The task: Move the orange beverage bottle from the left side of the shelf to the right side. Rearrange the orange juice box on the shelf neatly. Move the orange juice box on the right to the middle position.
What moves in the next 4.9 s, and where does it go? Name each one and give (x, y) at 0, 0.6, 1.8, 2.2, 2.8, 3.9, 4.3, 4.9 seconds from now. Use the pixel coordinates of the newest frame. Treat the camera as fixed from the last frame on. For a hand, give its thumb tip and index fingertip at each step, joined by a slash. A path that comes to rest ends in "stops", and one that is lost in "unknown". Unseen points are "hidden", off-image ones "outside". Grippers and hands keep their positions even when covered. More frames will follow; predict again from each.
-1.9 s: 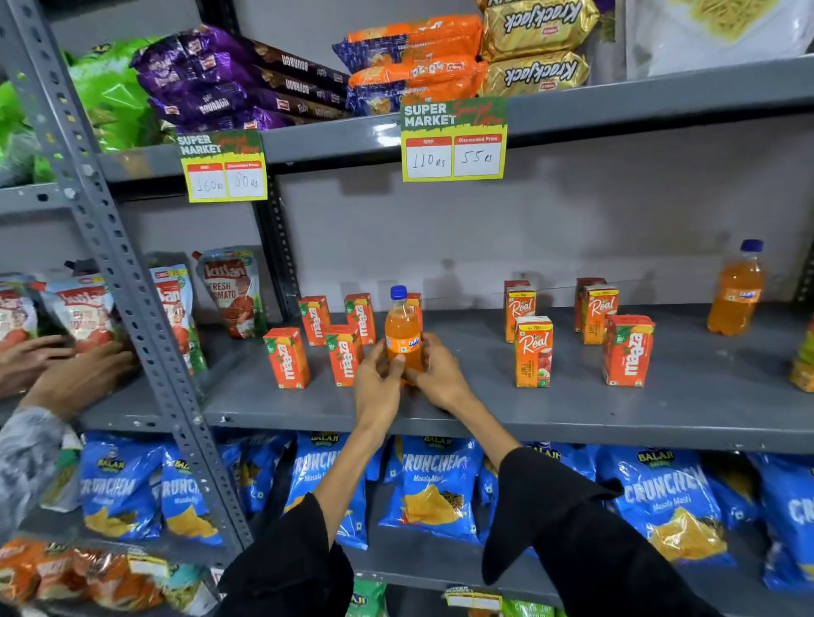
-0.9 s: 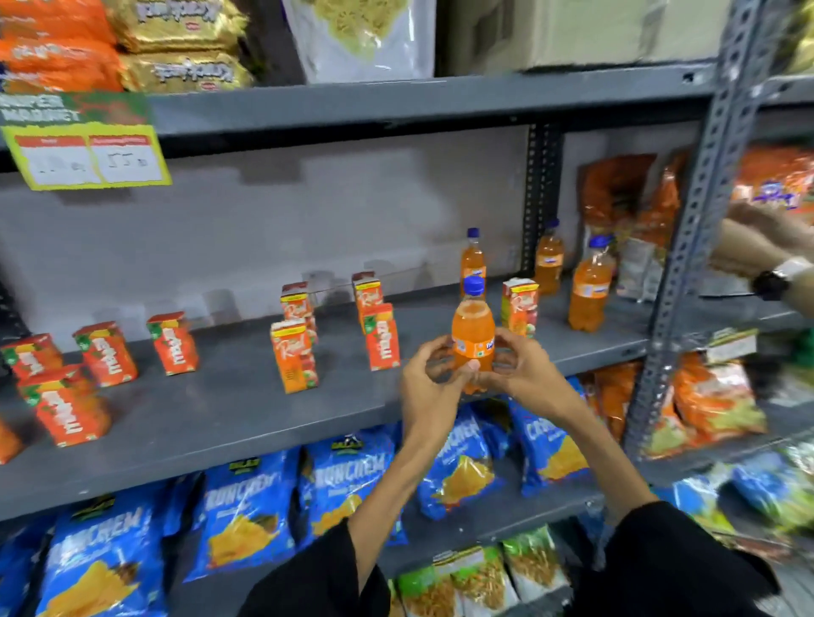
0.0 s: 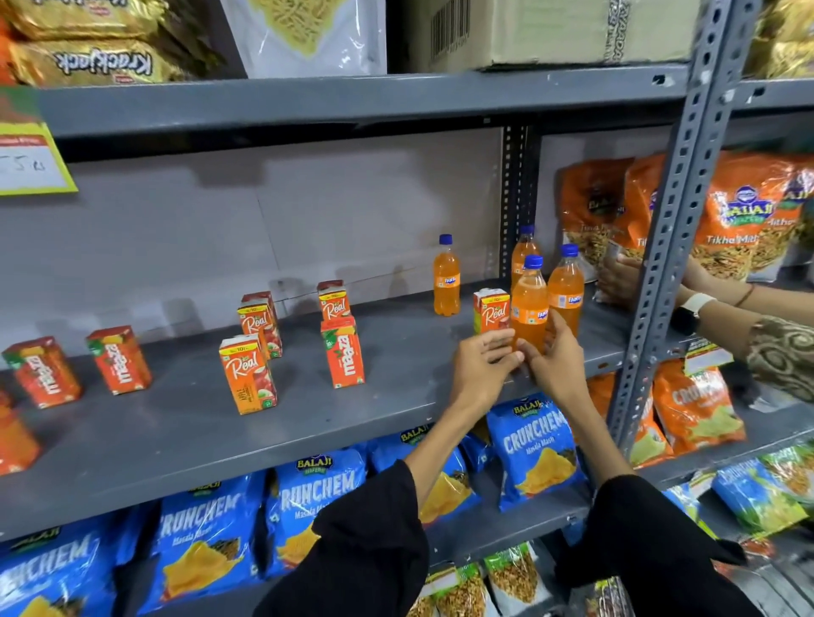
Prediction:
orange Maaza juice box: (342, 352) (343, 350) (90, 420) (91, 407) (84, 411) stops
orange Real juice box: (491, 313) (491, 313) (491, 313) (491, 313) (491, 313) (473, 326) (381, 345) (343, 355)
left hand: (518, 357)/(507, 333) (344, 354)/(328, 336) (65, 441)/(61, 410) (85, 427)/(80, 395) (193, 430)/(178, 422) (479, 347)/(455, 319) (383, 370)/(364, 342) (341, 380)/(322, 347)
right hand: (513, 344)/(533, 311) (362, 353)/(376, 322) (84, 449)/(102, 407) (80, 434)/(106, 396) (234, 409)/(225, 393) (493, 340)/(489, 333) (390, 359)/(384, 334) (350, 370)/(351, 341)

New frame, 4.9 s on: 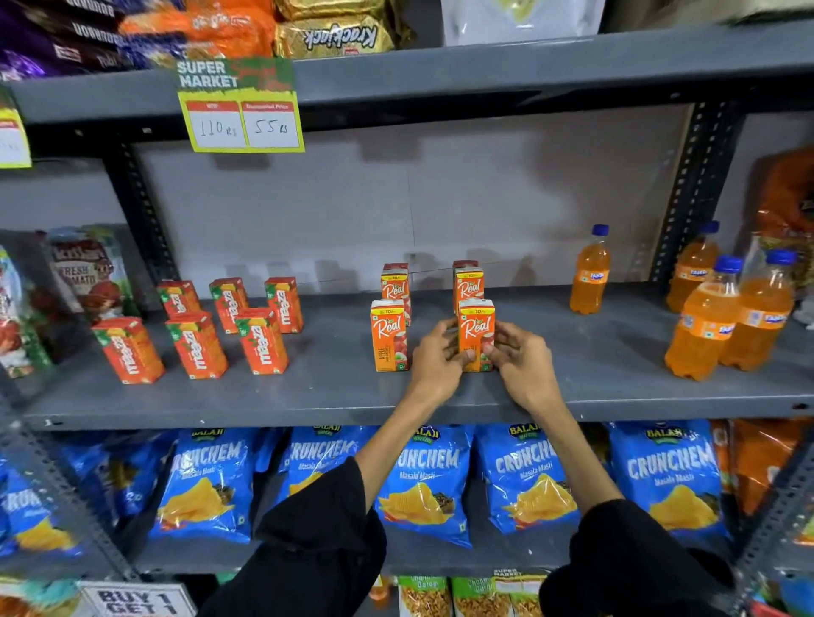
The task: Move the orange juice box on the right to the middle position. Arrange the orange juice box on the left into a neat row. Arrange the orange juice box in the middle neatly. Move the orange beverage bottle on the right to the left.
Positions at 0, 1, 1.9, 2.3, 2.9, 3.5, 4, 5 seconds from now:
orange Maaza juice box: (197, 345) (197, 345) (216, 342) (205, 344) stops
left hand: (473, 359)/(456, 323) (197, 369)/(177, 341) (203, 369)/(204, 346) (192, 382)/(183, 356) (396, 366)/(363, 326) (395, 359)/(380, 329) (408, 344)/(382, 331) (681, 357)/(661, 328)
right hand: (484, 351)/(487, 322) (258, 361)/(296, 322) (253, 361)/(275, 336) (257, 369)/(291, 332) (474, 361)/(506, 328) (471, 360)/(480, 334) (504, 353)/(523, 325) (692, 361)/(714, 335)

